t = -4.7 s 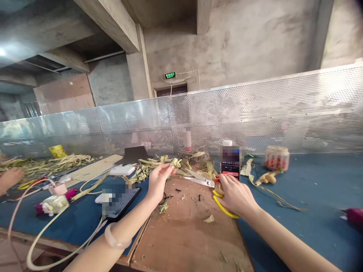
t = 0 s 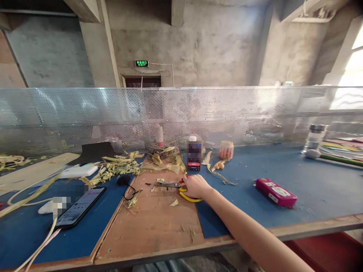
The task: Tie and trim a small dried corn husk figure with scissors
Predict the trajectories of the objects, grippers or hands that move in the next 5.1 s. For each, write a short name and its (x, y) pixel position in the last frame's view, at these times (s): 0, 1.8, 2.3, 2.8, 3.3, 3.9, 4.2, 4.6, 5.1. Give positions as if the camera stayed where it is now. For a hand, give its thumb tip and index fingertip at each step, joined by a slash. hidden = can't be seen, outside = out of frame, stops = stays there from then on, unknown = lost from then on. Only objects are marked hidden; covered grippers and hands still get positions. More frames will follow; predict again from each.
scissors with yellow and red handles: (180, 187) (179, 186) (181, 186) (181, 183) (186, 175) stops
small dried corn husk figure: hidden hidden hidden hidden (165, 167) (173, 167) (168, 166) (160, 158) (160, 158)
right hand: (182, 190)/(186, 185) (181, 190)/(185, 184) (182, 190)/(186, 184) (183, 187)/(186, 182) (185, 178)/(189, 180) (179, 175)/(185, 182) (180, 177)/(187, 183) (180, 178)/(189, 183) (180, 180)/(188, 184)

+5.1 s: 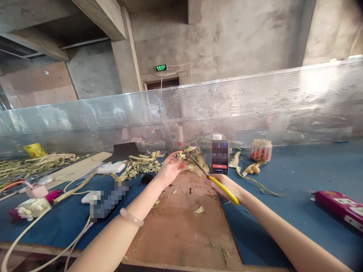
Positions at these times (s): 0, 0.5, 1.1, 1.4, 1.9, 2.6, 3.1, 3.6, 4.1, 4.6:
left hand: (181, 160)/(181, 152) (180, 160)/(179, 153) (180, 161)/(179, 153) (181, 161)/(180, 152) (181, 161)/(179, 153) (181, 162)/(180, 154) (181, 162)/(181, 155) (180, 162)/(179, 155) (179, 163)/(176, 155) (176, 161)/(173, 154)

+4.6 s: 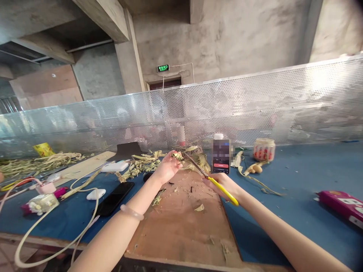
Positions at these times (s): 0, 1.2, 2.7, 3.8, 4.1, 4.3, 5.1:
scissors with yellow and red handles: (209, 178) (210, 179) (214, 173) (211, 170) (211, 171) (212, 171) (215, 168)
right hand: (204, 182)/(215, 188) (203, 185)/(213, 190) (209, 175)/(215, 178) (213, 177)/(216, 171) (213, 177)/(216, 171) (213, 176)/(216, 171) (213, 174)/(218, 172)

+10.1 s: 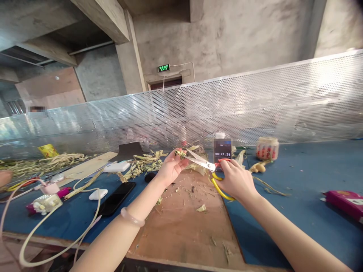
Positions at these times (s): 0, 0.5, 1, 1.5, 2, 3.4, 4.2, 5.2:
scissors with yellow and red handles: (214, 168) (214, 168) (214, 169) (214, 169) (213, 170) (218, 166) (222, 163) (214, 171)
small dried corn husk figure: (181, 153) (181, 153) (181, 153) (181, 154) (183, 156) (182, 153) (191, 161) (188, 159)
left hand: (181, 156)/(180, 151) (181, 156)/(180, 151) (181, 155)/(180, 151) (182, 158)/(182, 152) (183, 160)/(183, 152) (179, 153)/(180, 154) (190, 161)/(189, 161) (192, 164)/(194, 159)
right hand: (216, 174)/(219, 168) (216, 175)/(219, 169) (217, 175)/(219, 169) (217, 176)/(219, 168) (215, 176)/(218, 170) (216, 170)/(223, 170) (217, 166)/(224, 167) (212, 176)/(218, 175)

